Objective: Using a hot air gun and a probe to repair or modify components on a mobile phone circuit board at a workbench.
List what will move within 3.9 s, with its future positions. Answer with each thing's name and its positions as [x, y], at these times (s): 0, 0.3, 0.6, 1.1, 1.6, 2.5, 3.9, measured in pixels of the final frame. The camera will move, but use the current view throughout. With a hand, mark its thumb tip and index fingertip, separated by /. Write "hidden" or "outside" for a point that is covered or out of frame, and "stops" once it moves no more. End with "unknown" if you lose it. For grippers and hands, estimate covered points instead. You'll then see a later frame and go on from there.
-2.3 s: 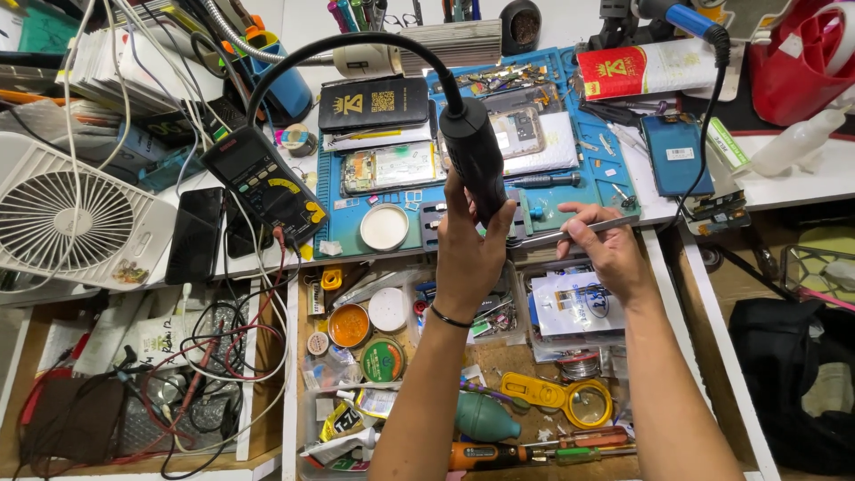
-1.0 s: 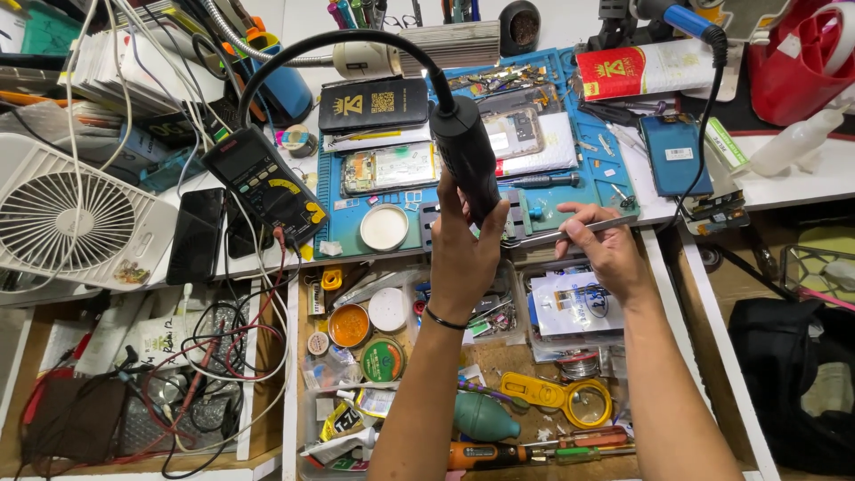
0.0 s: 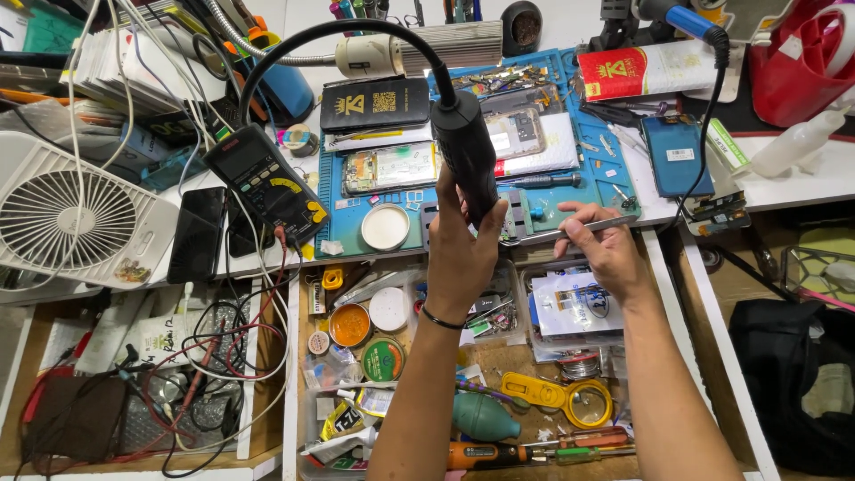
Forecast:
black hot air gun: [468, 154] [467, 152] [469, 154] [465, 154] [463, 153] [462, 153] [441, 156]
metal tweezers: [570, 231] [569, 230] [569, 230] [569, 230] [570, 230] [569, 229] [585, 220]
left hand: [503, 205]/[459, 155] [502, 206]/[458, 155] [505, 207]/[463, 158] [501, 205]/[455, 157] [502, 206]/[456, 157] [500, 204]/[456, 156] [494, 201]/[440, 158]
right hand: [565, 224]/[561, 235] [564, 223]/[560, 232] [565, 223]/[562, 232] [565, 222]/[562, 233] [564, 223]/[562, 233] [565, 221]/[561, 229] [588, 205]/[579, 212]

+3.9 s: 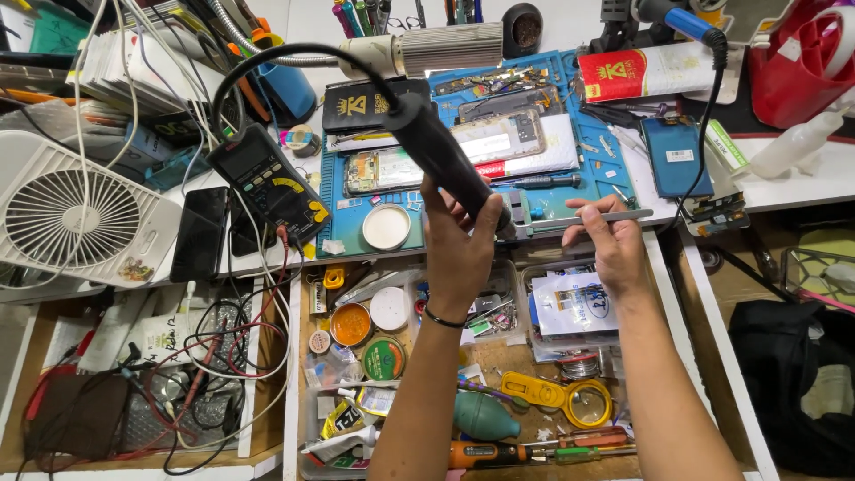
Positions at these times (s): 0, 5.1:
left hand: [495, 201]/[441, 159] outside

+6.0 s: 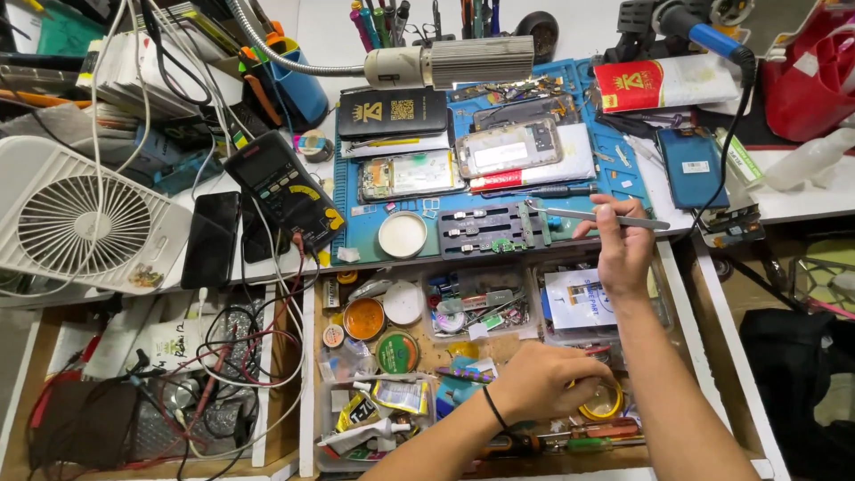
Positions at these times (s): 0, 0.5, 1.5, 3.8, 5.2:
metal tweezers: [604, 218] [583, 232] [622, 223] [413, 271] [606, 255]
left hand: [592, 376]/[608, 378] [580, 360]/[594, 359] [571, 348]/[585, 342] [416, 280]/[446, 276] [544, 309]/[548, 313]
right hand: [603, 208]/[599, 217] [582, 227]/[583, 231] [625, 216]/[624, 214] [505, 454]/[497, 469] [590, 257]/[564, 276]

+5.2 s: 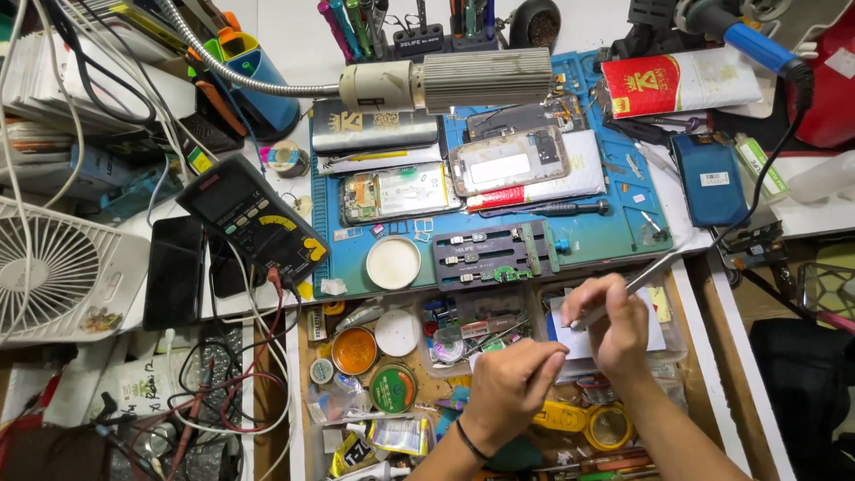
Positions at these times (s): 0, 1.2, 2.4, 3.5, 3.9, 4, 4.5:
metal tweezers: [625, 287] [588, 235] [625, 282] [474, 302] stops
left hand: [559, 352]/[562, 355] [502, 304]/[499, 272] [526, 329]/[533, 305] [482, 297]/[484, 276] stops
right hand: [609, 291]/[577, 307] [577, 250]/[564, 240] [612, 279]/[566, 259] [569, 247]/[566, 236] stops

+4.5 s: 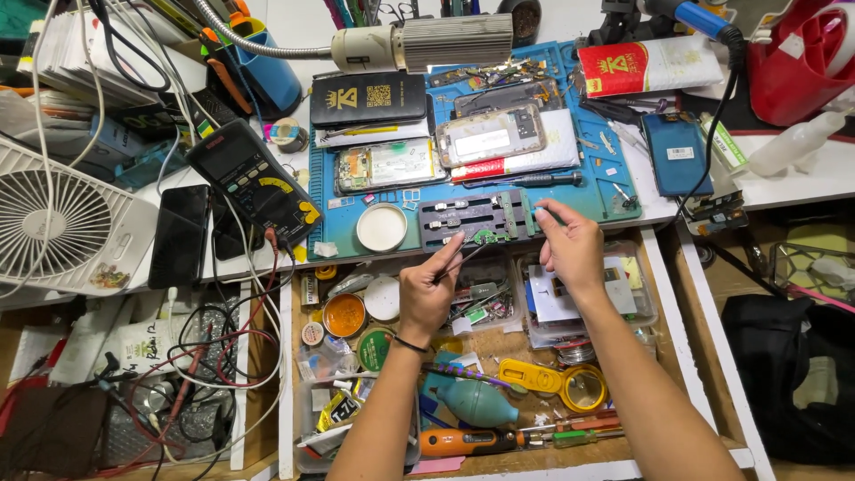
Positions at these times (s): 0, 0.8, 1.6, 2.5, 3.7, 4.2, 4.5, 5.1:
right hand: [540, 212]/[536, 208] [540, 211]/[536, 210] [541, 207]/[537, 212] [533, 242]/[520, 233] [556, 214]/[553, 197] [542, 218]/[544, 206] [545, 216]/[550, 197] [540, 222]/[543, 201]

